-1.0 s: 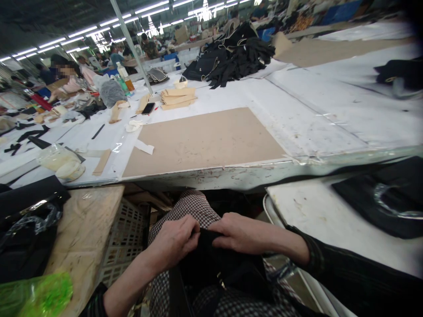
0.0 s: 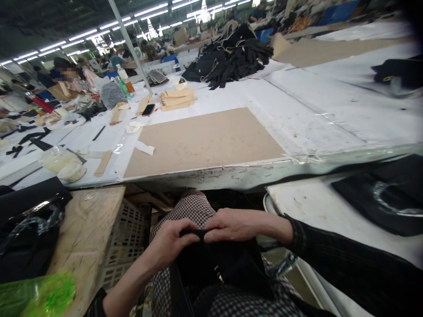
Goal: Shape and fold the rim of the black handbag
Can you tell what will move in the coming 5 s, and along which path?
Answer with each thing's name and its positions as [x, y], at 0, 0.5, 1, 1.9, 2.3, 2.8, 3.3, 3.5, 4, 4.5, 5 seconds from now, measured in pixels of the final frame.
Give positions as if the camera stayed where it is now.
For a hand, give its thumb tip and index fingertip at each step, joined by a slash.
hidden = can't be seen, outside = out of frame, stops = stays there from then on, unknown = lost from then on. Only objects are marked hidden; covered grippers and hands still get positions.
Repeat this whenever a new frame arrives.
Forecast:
black handbag: [218, 271] [218, 262] [235, 247] [199, 271] [199, 284] [204, 286] [205, 262] [202, 259] [193, 275] [197, 273] [198, 264]
left hand: [199, 238]/[200, 239] [184, 237]/[182, 232] [201, 218]/[203, 220] [173, 273]/[183, 252] [179, 293]/[179, 292] [172, 297]/outside [172, 282]/[163, 313] [172, 275]/[159, 307] [196, 243]/[191, 232] [177, 249]/[175, 248] [184, 235]/[187, 236]
right hand: [207, 241]/[217, 246] [212, 226]/[221, 230] [223, 215]/[206, 208] [208, 233]/[199, 231] [184, 274]/[172, 261] [186, 273]/[197, 255] [200, 236]/[210, 228] [202, 225]/[213, 219] [195, 232]/[201, 233] [199, 234]/[189, 227] [192, 225]/[190, 229]

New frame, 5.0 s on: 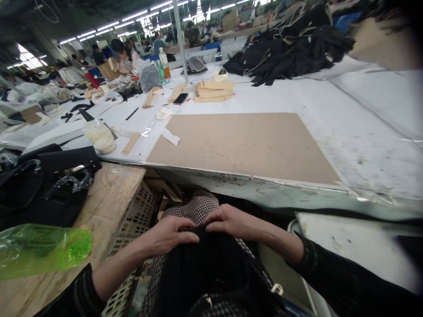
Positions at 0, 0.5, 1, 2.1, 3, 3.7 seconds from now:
black handbag: [208, 275] [215, 286] [217, 287] [225, 295] [214, 291] [205, 298]
left hand: [199, 239]/[200, 240] [197, 243]/[188, 254] [197, 244]/[192, 252] [217, 246]/[223, 246] [197, 243]/[202, 247] [191, 251]/[193, 247]
right hand: [208, 231]/[204, 234] [210, 240]/[213, 248] [224, 245]/[228, 252] [245, 264]/[233, 268] [219, 249]/[224, 261] [230, 261]/[240, 279]

